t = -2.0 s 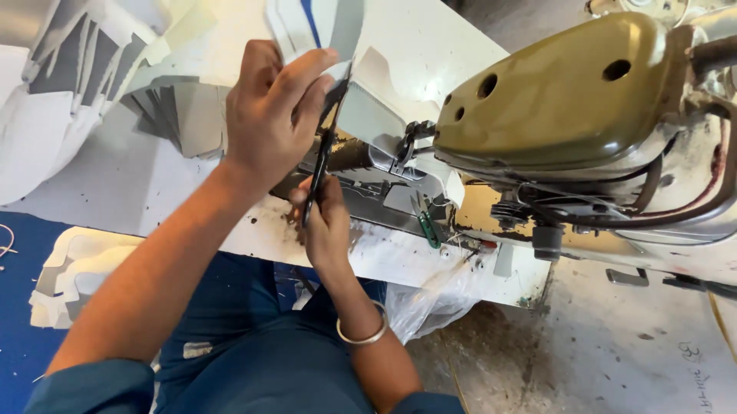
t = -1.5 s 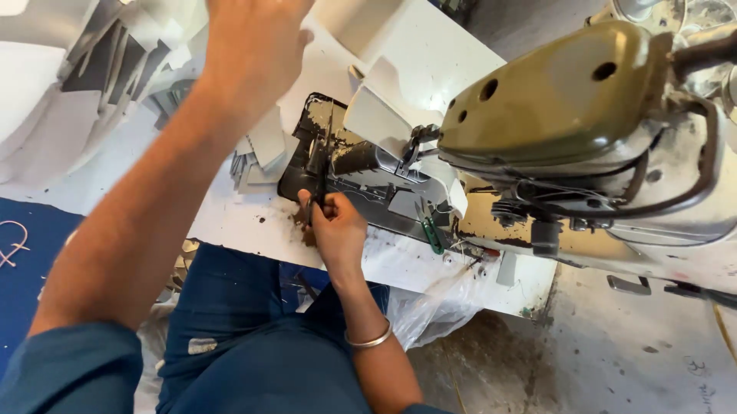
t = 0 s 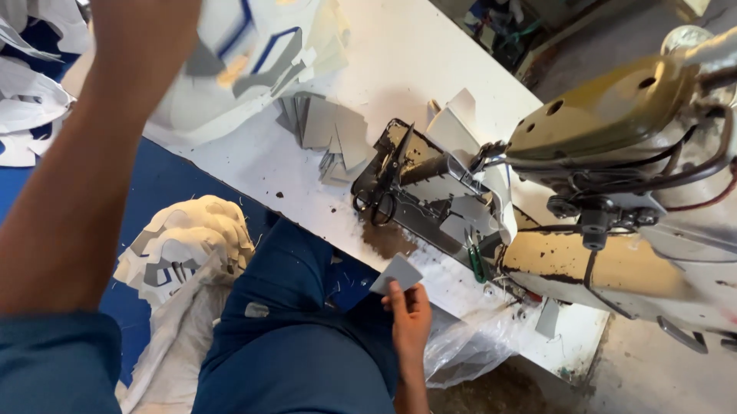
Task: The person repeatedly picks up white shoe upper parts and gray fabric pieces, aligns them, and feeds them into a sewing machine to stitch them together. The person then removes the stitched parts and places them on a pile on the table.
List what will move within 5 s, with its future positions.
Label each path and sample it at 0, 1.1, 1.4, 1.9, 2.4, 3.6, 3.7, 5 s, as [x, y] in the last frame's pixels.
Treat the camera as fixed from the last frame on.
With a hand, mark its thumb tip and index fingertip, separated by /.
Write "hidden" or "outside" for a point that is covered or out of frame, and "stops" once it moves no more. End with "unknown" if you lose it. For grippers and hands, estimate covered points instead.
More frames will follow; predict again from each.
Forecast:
white shoe upper with blue stripes: [219, 46] [355, 276] [354, 274] [354, 277] [360, 284] [430, 243] [430, 241] [477, 210]
gray fabric piece: [396, 276] [369, 238] [367, 234] [361, 241] [359, 254] [438, 205] [439, 203] [456, 168]
left hand: [213, 9]/[203, 16] [335, 253]/[353, 240] [340, 252]/[355, 241] [341, 259]/[353, 249] [361, 262]/[364, 217] [449, 208]/[462, 193] [449, 207]/[462, 192] [464, 191]/[478, 161]
right hand: [395, 285]/[394, 283] [374, 258]/[378, 247] [366, 255]/[373, 239] [360, 267]/[374, 251] [361, 287]/[371, 270] [437, 234]/[452, 218] [437, 232]/[454, 216] [487, 209]/[496, 200]

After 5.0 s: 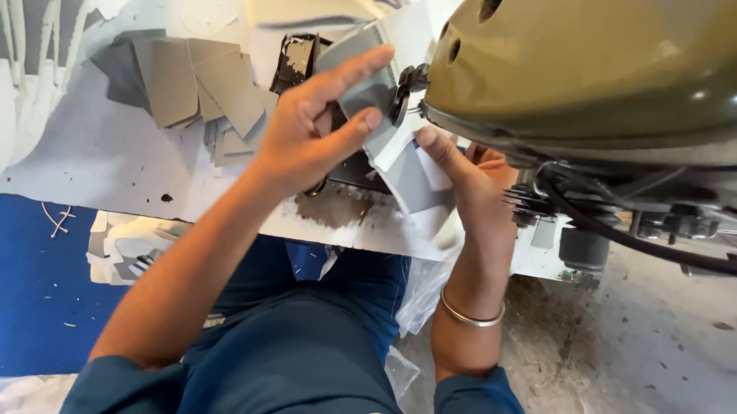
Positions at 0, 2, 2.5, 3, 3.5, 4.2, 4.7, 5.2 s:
black scissors: hidden [294, 105] [295, 123] stops
white shoe upper with blue stripes: [405, 144] [416, 97] stops
white shoe upper with blue stripes: hidden hidden hidden hidden outside [298, 253] [290, 274] [295, 275]
gray fabric piece: [359, 80] [337, 42] stops
gray fabric piece: hidden hidden [221, 107] [326, 238] [366, 235] [356, 221] [284, 222] [281, 232]
right hand: [422, 135]/[437, 109] [276, 144]/[289, 159] [282, 174]/[311, 148] [330, 242]/[334, 236] [373, 239]/[370, 231] [374, 231]/[379, 220] [304, 237]/[306, 219] [304, 252]/[318, 234]

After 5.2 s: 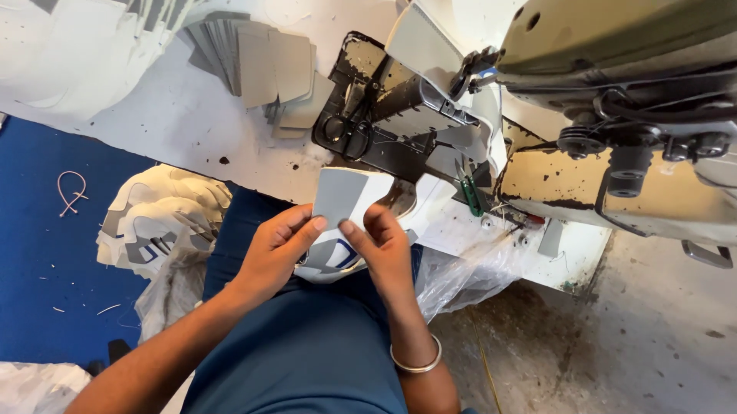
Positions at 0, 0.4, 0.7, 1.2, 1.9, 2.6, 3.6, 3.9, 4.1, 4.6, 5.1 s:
black scissors: [358, 112] [358, 112] [358, 112] [358, 112] [358, 112] [358, 112] [363, 101] [364, 97] [353, 94] [376, 114] [376, 79]
white shoe upper with blue stripes: [481, 98] [481, 98] [481, 98] [481, 98] [481, 98] [481, 98] [481, 98] outside outside outside outside
white shoe upper with blue stripes: [343, 238] [350, 245] [362, 251] [401, 228] [416, 170] [446, 146] [486, 79] stops
gray fabric piece: [421, 46] [421, 46] [421, 46] [421, 46] [421, 46] [421, 46] [421, 46] [348, 37] [348, 11] outside outside
gray fabric piece: [340, 197] [347, 205] [358, 218] [419, 184] [437, 96] [461, 66] [440, 33] stops
left hand: [319, 223]/[335, 208] [327, 233]/[341, 216] [353, 225]/[353, 177] [412, 192]/[432, 164] [416, 135]/[437, 102] [444, 102]/[472, 73] [400, 71]/[395, 45] outside outside outside outside
right hand: [347, 224]/[360, 213] [352, 235]/[357, 229] [360, 248]/[372, 244] [402, 220]/[425, 189] [420, 158]/[449, 140] [463, 136]/[471, 119] [433, 158]/[451, 155] [323, 135]/[358, 129] [336, 138]/[359, 142] [343, 155]/[351, 159] [339, 139]/[351, 135]

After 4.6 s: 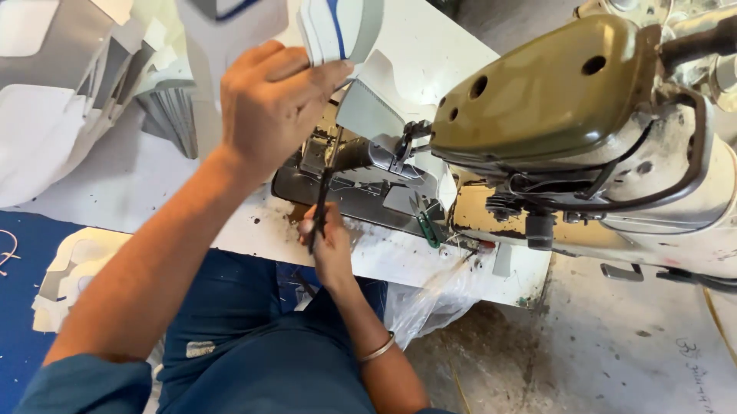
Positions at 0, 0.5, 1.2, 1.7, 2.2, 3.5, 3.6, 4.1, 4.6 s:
black scissors: [326, 184] [320, 163] [323, 170] [327, 181] stops
white shoe upper with blue stripes: [288, 29] [265, 44] [19, 106] stops
white shoe upper with blue stripes: hidden hidden hidden hidden outside [312, 266] [312, 263] [303, 292] [304, 300]
gray fabric piece: [366, 29] [349, 32] hidden hidden hidden hidden hidden hidden hidden
gray fabric piece: hidden hidden hidden [292, 185] [336, 270] [411, 258] [377, 251] [321, 256] [294, 250]
left hand: [332, 82]/[348, 70] [332, 82]/[336, 67] [292, 76]/[281, 43] [277, 189]/[284, 177] outside [271, 259]/[271, 228] [272, 259]/[277, 237] [276, 278]/[280, 252] [269, 280]/[285, 256]
right hand: [302, 215]/[310, 215] [296, 202]/[307, 196] [306, 200]/[325, 204] [308, 230]/[333, 205] [329, 278]/[328, 270] [409, 270]/[410, 265] [384, 271]/[386, 265] [336, 273]/[333, 261] [307, 272]/[307, 258]

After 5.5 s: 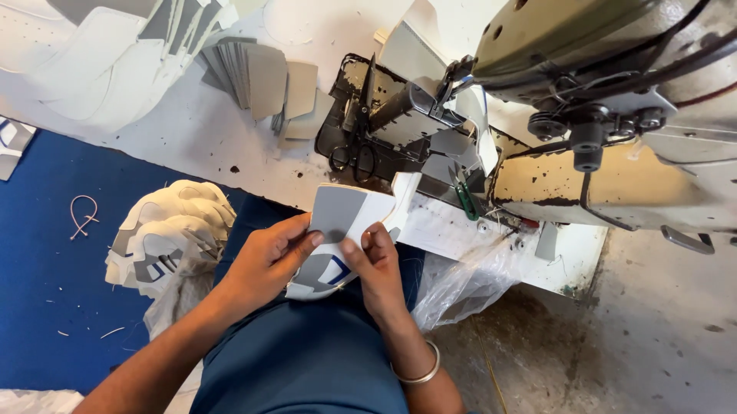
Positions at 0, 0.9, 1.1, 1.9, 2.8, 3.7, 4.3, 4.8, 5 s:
black scissors: [359, 127] [359, 127] [359, 127] [359, 127] hidden [355, 113] [363, 102] [355, 111] [361, 106]
white shoe upper with blue stripes: [463, 98] [463, 98] [463, 98] [463, 98] [463, 98] [382, 3] outside outside outside
white shoe upper with blue stripes: [340, 253] [386, 228] [396, 193] [408, 153] [443, 119] [476, 102] stops
gray fabric piece: [411, 55] [411, 55] [411, 55] [411, 55] [411, 55] [347, 52] outside hidden hidden
gray fabric piece: [336, 213] [394, 186] [405, 142] [416, 92] [411, 66] [416, 41] stops
left hand: [318, 240]/[330, 220] [390, 192]/[412, 168] [403, 152]/[421, 129] [410, 121]/[424, 87] [419, 108]/[428, 67] [373, 15]/outside [379, 12]/outside outside [323, 41]/[318, 0]
right hand: [342, 244]/[352, 232] [385, 219]/[401, 207] [397, 185]/[411, 163] [408, 167]/[440, 143] [456, 119]/[475, 98] [326, 149]/[351, 142] [326, 141]/[340, 139] [331, 134]/[340, 155] [344, 142]/[359, 149]

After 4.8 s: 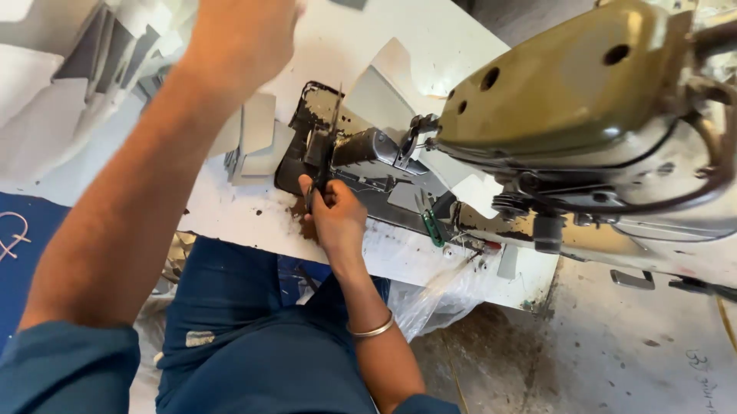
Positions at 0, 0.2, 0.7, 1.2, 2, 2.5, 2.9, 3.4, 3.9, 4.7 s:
white shoe upper with blue stripes: [86, 57] [25, 63] stops
white shoe upper with blue stripes: hidden hidden hidden hidden hidden hidden hidden [294, 261] [313, 281] [311, 295]
gray fabric piece: hidden hidden hidden [243, 135] [344, 285] [355, 275] [358, 274] [431, 256] [342, 254] [302, 252]
left hand: [296, 14]/[294, 11] [287, 88]/[279, 50] [243, 127]/[239, 120] [222, 156]/[230, 152] [347, 278]/[353, 260] unknown
right hand: [302, 180]/[312, 198] [315, 187]/[332, 191] [348, 249]/[357, 241] [492, 270]/[489, 260] [369, 279]/[370, 256] [351, 280]/[350, 270] [355, 280]/[355, 268] [424, 270]/[425, 265] [349, 273]/[351, 265] [311, 277]/[333, 252]

